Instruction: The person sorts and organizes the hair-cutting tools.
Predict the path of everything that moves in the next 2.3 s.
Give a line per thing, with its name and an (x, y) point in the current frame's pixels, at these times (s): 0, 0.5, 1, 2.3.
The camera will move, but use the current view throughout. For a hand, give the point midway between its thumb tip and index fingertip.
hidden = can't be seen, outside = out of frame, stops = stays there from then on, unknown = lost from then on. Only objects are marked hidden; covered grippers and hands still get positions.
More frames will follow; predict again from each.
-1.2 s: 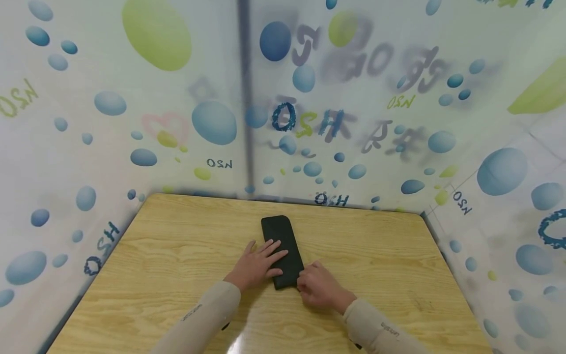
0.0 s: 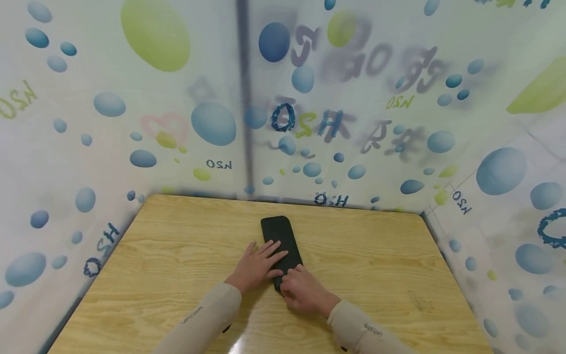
right hand: (282, 298) (282, 296) (300, 280) (345, 255)

